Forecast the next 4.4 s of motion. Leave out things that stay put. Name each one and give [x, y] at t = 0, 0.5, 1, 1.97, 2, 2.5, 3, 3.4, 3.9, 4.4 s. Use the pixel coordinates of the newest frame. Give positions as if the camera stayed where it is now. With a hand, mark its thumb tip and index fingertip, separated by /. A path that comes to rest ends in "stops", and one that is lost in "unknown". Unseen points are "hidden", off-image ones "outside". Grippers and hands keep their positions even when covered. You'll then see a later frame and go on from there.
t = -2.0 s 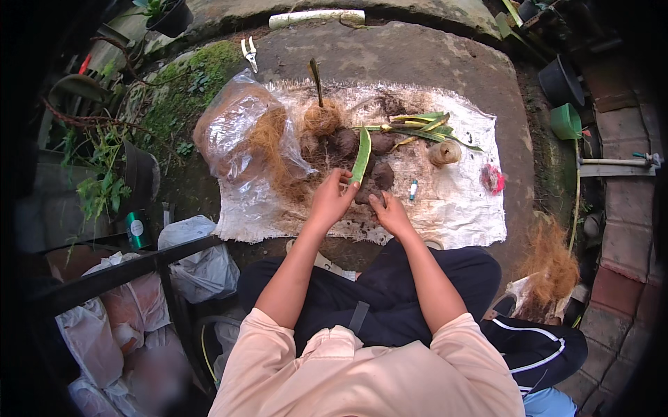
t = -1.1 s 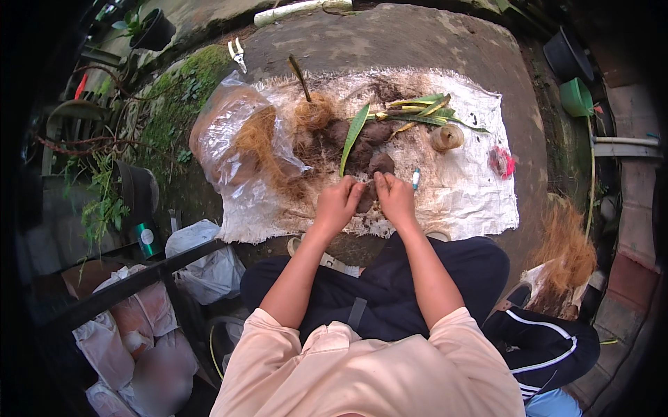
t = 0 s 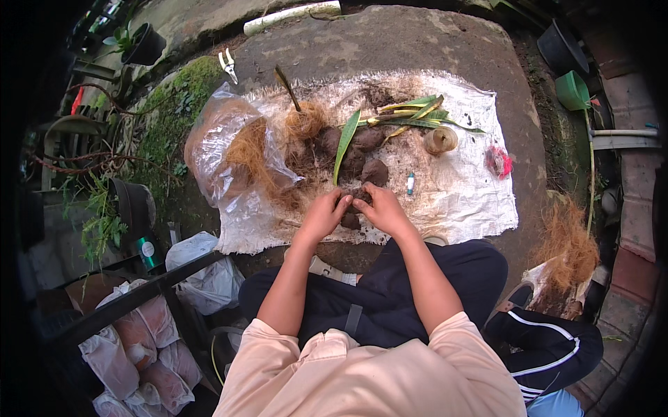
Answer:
green snake plant leaf cutting: [345, 142] [345, 139] [346, 140] [347, 145] [346, 144] [337, 138] [338, 157] [340, 174] [348, 187] [360, 182]
dark brown soil ball: [359, 196] [358, 195] [360, 196] [360, 199] [360, 199] [376, 180] [377, 190] [379, 203] [372, 226] [372, 223]
left hand: [349, 198]/[344, 198] [328, 182]/[322, 194] [329, 185]/[321, 193] [335, 192]/[333, 189] [333, 191]/[331, 188] [336, 180]/[334, 168] [338, 187]/[335, 172] [350, 203]/[347, 192] [357, 222]/[354, 205] [365, 224]/[371, 209]
right hand: [355, 202]/[364, 193] [350, 198]/[359, 193] [361, 197]/[364, 182] [358, 204]/[365, 193] [358, 203]/[365, 193] [369, 184]/[376, 178] [371, 190]/[374, 182] [372, 202]/[371, 193] [359, 232]/[359, 216] [359, 231]/[362, 211]

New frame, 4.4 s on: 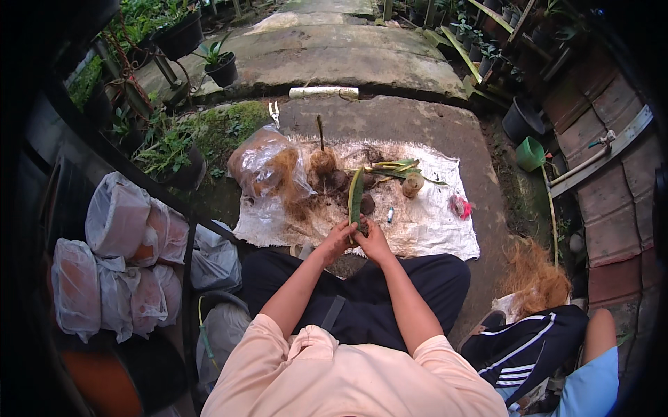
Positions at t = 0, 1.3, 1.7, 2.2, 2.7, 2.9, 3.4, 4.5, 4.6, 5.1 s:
green snake plant leaf cutting: [356, 195] [316, 191] [322, 188] [322, 189] [321, 191] [323, 191] [331, 193] [324, 187] stops
dark brown soil ball: [360, 227] [335, 217] [336, 218] [335, 219] [333, 218] [335, 220] [336, 227] stops
small dark soil clump: hidden [344, 232] [342, 235] [351, 230] [358, 218] [357, 219] [344, 224] hidden hidden hidden
left hand: [355, 223]/[360, 219] [329, 203]/[331, 204] [331, 204]/[334, 203] [329, 204]/[333, 204] [327, 207]/[332, 203] [330, 209]/[334, 205] [331, 210]/[341, 210] [327, 209]/[333, 216] [327, 210]/[335, 217] [338, 213]/[335, 213]
right hand: [351, 229]/[354, 219] [348, 238]/[353, 227] [344, 252]/[337, 235] [349, 237]/[355, 227] [360, 212]/[362, 217] [361, 213]/[362, 212] [340, 227]/[337, 222] [335, 231]/[340, 217] [336, 232]/[341, 220] [340, 230]/[345, 221]

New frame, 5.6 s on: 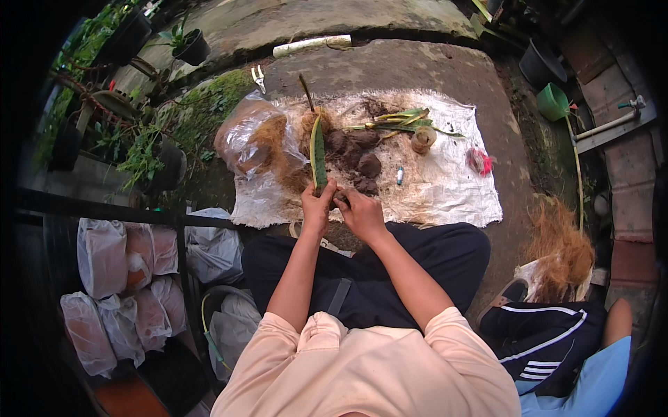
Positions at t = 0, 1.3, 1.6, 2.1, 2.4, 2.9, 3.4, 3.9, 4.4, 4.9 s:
green snake plant leaf cutting: [317, 154] [312, 159] [319, 157] [319, 159] [330, 156] [334, 151] [382, 147] [377, 153] [307, 173] [310, 158]
dark brown soil ball: [335, 198] [333, 193] [336, 194] [339, 201] [341, 202] [351, 201] [364, 200] [367, 204] [337, 207] [327, 204]
left hand: [332, 181]/[331, 180] [304, 181]/[331, 175] [310, 182]/[338, 179] [314, 180]/[337, 189] [310, 182]/[341, 184] [338, 181]/[330, 168] [368, 210]/[357, 189] [344, 208]/[342, 190] [332, 184]/[335, 182] [328, 182]/[329, 179]
right hand: [338, 202]/[341, 188] [345, 195]/[342, 187] [338, 206]/[341, 193] [332, 214]/[343, 176] [353, 189]/[355, 167] [351, 186]/[342, 179] [368, 176]/[358, 176] [361, 177]/[359, 188] [361, 182]/[341, 175] [346, 189]/[347, 178]

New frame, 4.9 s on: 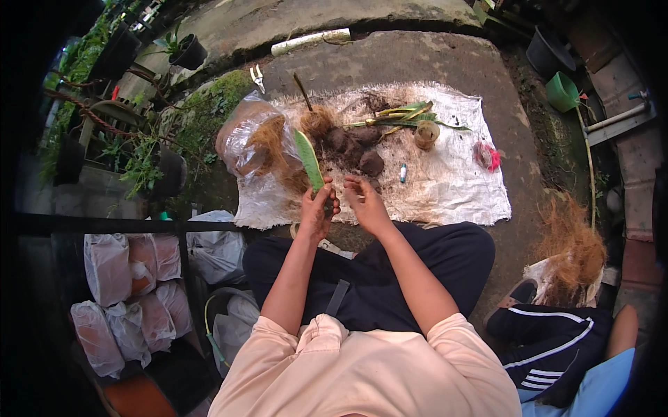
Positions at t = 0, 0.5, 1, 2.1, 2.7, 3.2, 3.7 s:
green snake plant leaf cutting: [308, 160] [314, 172] [327, 170] [313, 153] [304, 156] [299, 156] [311, 157]
dark brown soil ball: [327, 205] [331, 205] [338, 208] [329, 194] [324, 191] [322, 191] [328, 194]
left hand: [326, 183]/[329, 180] [303, 182]/[337, 193] [312, 186]/[344, 198] [301, 170]/[330, 185] [294, 169]/[327, 183] [293, 169]/[324, 180] [306, 169]/[332, 185]
right hand: [345, 191]/[346, 179] [331, 215]/[341, 178] [337, 204]/[347, 180] [381, 200]/[385, 195] [381, 203]/[383, 200] [388, 182]/[391, 179] [377, 187]/[387, 180]

